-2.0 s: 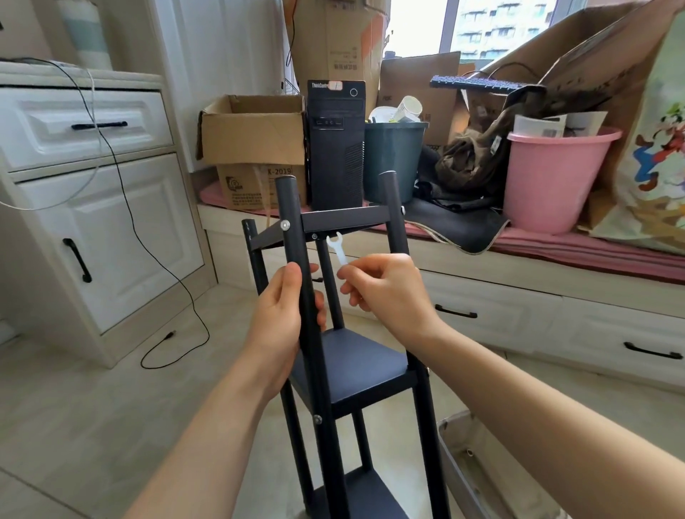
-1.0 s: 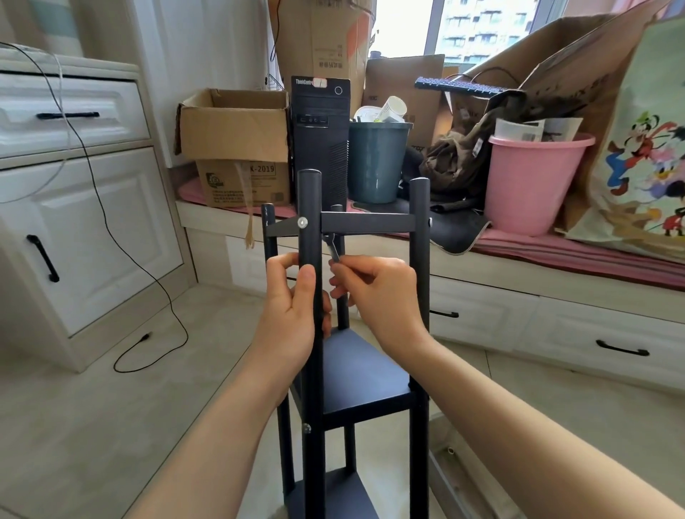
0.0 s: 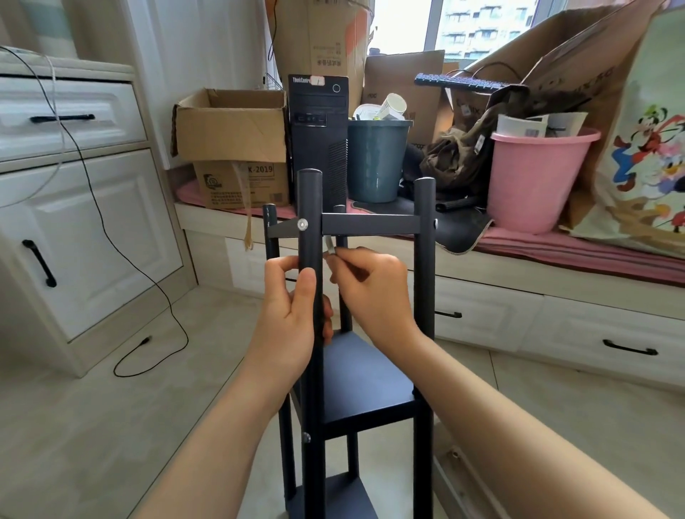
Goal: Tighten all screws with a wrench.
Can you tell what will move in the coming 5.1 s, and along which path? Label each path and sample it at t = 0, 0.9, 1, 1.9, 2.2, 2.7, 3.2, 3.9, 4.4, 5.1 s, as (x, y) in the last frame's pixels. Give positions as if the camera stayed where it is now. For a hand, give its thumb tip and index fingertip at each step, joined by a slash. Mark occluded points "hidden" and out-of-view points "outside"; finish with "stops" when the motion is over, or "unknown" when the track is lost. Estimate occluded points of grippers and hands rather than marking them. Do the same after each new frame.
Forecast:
black three-tier shelf rack: (353, 380) (348, 384) (349, 385) (351, 384) (359, 389) (358, 389) (352, 387) (345, 384) (362, 418) (344, 403)
small silver wrench: (330, 246) (331, 246) (329, 246) (324, 244) (342, 250) (347, 252) (328, 246) (321, 245) (355, 312) (363, 300)
left hand: (310, 264)/(315, 261) (298, 267)/(305, 265) (300, 268)/(305, 265) (307, 267)/(314, 266) (311, 268)/(318, 269) (308, 268)/(315, 269) (300, 266)/(306, 270) (297, 266)/(302, 272) (320, 274)/(322, 279) (356, 286)/(348, 277)
right hand: (332, 254)/(328, 271) (335, 255)/(327, 262) (332, 256)/(323, 258) (324, 254)/(316, 261) (342, 257)/(339, 277) (351, 263)/(349, 279) (331, 256)/(325, 259) (322, 257)/(315, 267) (349, 329)/(338, 336) (359, 323)/(339, 325)

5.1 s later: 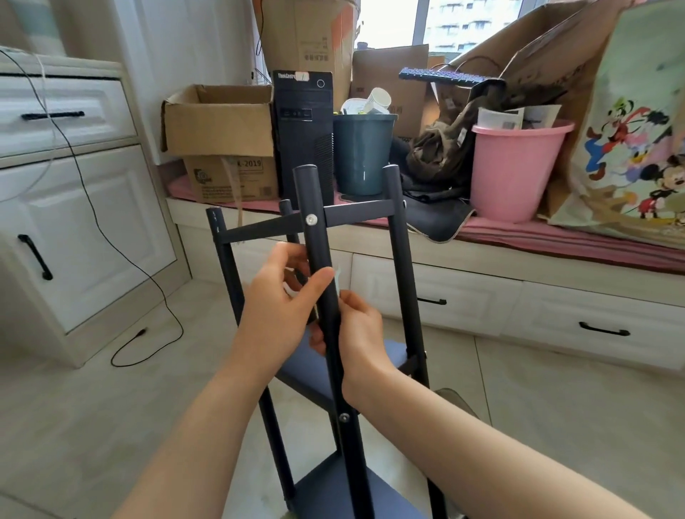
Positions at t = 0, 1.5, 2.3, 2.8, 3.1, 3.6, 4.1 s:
black three-tier shelf rack: (319, 369) (304, 367) (319, 369) (332, 367) (324, 364) (313, 358) (307, 363)
small silver wrench: (338, 280) hidden hidden (426, 258) (336, 282) (289, 250) (288, 249)
left hand: (327, 265)/(319, 256) (204, 301)/(203, 302) (250, 295)/(243, 295) (278, 284)/(271, 289) (286, 278)/(277, 287) (279, 276)/(272, 279) (278, 277)/(273, 281)
right hand: (334, 301)/(316, 303) (387, 305)/(379, 299) (434, 286)/(427, 290) (424, 277)/(414, 279) (341, 301)/(332, 312) (294, 268)/(282, 271) (292, 261)/(284, 265)

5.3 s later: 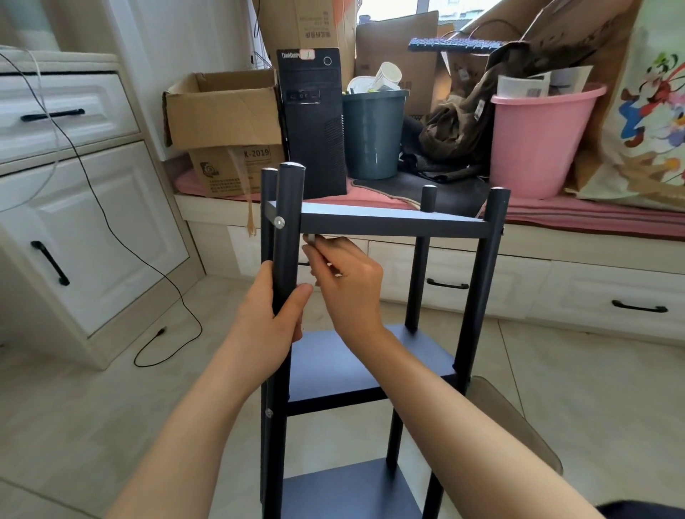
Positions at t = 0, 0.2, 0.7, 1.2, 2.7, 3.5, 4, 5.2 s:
small silver wrench: (311, 239) (304, 237) (309, 243) (320, 242) (295, 249) (311, 240) (308, 240) (333, 245)
left hand: (305, 279)/(298, 286) (304, 278)/(300, 282) (301, 272)/(295, 275) (303, 277)/(299, 281) (286, 264)/(287, 275) (294, 269)/(292, 278) (296, 271)/(294, 281) (305, 270)/(299, 282)
right hand: (316, 246)/(313, 239) (309, 240)/(305, 237) (317, 259)/(312, 265) (326, 253)/(321, 253) (301, 263)/(300, 277) (322, 248)/(314, 255) (311, 250)/(312, 247) (340, 260)/(330, 270)

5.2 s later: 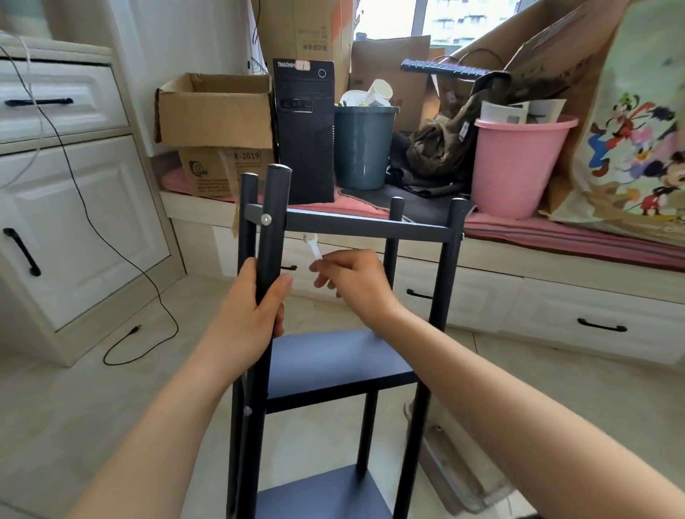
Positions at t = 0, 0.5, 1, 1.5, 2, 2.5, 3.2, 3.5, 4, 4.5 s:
black three-tier shelf rack: (330, 364) (326, 377) (341, 364) (335, 374) (338, 383) (335, 371) (340, 369) stops
small silver wrench: (315, 248) (344, 317) (338, 321) hidden hidden hidden hidden hidden (436, 259) (338, 278)
left hand: (285, 270)/(280, 281) (292, 276)/(299, 281) (329, 280)/(331, 257) (318, 272)/(316, 241) (248, 271)/(217, 273) (273, 260)/(274, 272) (294, 261)/(297, 270) (291, 261)/(303, 274) (280, 255)/(305, 272) (283, 257)/(306, 273)
right hand: (321, 263)/(311, 272) (346, 333)/(338, 342) (338, 340)/(324, 340) (368, 324)/(362, 334) (371, 325)/(369, 338) (387, 320)/(387, 329) (401, 324)/(399, 332) (404, 318)/(399, 325) (446, 275)/(431, 284) (346, 290)/(335, 297)

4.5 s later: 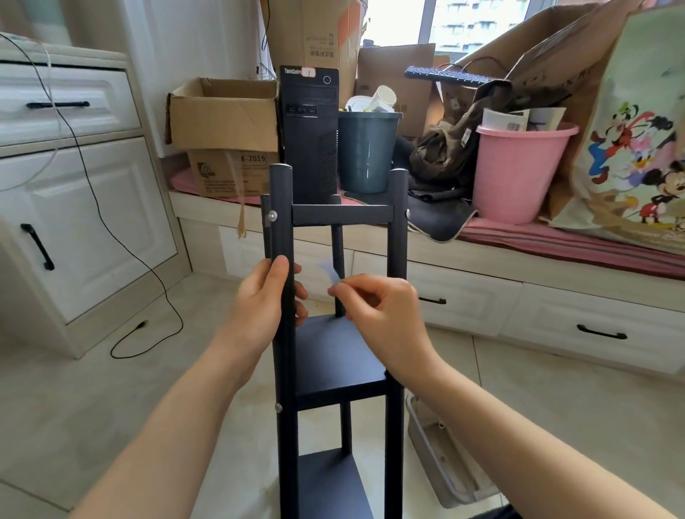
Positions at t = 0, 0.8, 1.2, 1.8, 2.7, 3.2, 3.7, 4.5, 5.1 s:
small silver wrench: (332, 275) (308, 234) (307, 233) (299, 233) (312, 238) (310, 234) (307, 233) (298, 231) (312, 241)
right hand: (339, 286)/(329, 293) (313, 243)/(301, 250) (309, 243)/(304, 255) (297, 234)/(296, 238) (314, 248)/(308, 258) (312, 239)/(310, 257) (306, 242)/(301, 253) (304, 233)/(300, 238) (316, 251)/(310, 261)

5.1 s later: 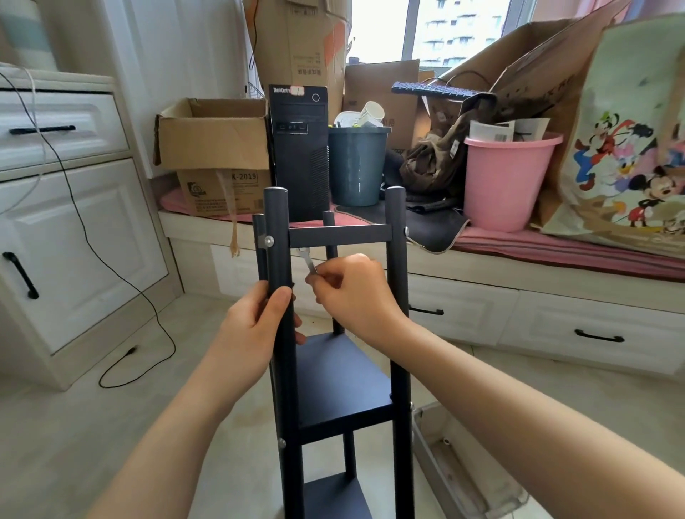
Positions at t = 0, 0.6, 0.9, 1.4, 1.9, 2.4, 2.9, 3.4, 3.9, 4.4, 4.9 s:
black three-tier shelf rack: (336, 383) (335, 383) (336, 383) (327, 382) (328, 382) (329, 395) (326, 398) (318, 379) (318, 375) (323, 361) (332, 352)
small silver wrench: (309, 262) (307, 256) (305, 255) (295, 249) (295, 249) (323, 344) (327, 385) (322, 377) (317, 385) (332, 364) (358, 339)
left hand: (283, 286)/(295, 301) (282, 285)/(293, 300) (283, 287)/(295, 299) (281, 283)/(296, 296) (282, 281)/(296, 292) (287, 297)/(292, 300) (289, 307)/(290, 303) (289, 458)/(278, 431) (309, 480)/(302, 450) (322, 451)/(320, 429) (348, 432)/(342, 403)
right hand: (314, 272)/(308, 282) (310, 264)/(304, 273) (310, 265)/(306, 262) (302, 259)/(301, 261) (301, 258)/(297, 258) (339, 350)/(336, 368) (347, 388)/(355, 402) (348, 379)/(350, 389) (356, 381)/(349, 395) (359, 363)/(359, 374) (370, 346)/(365, 341)

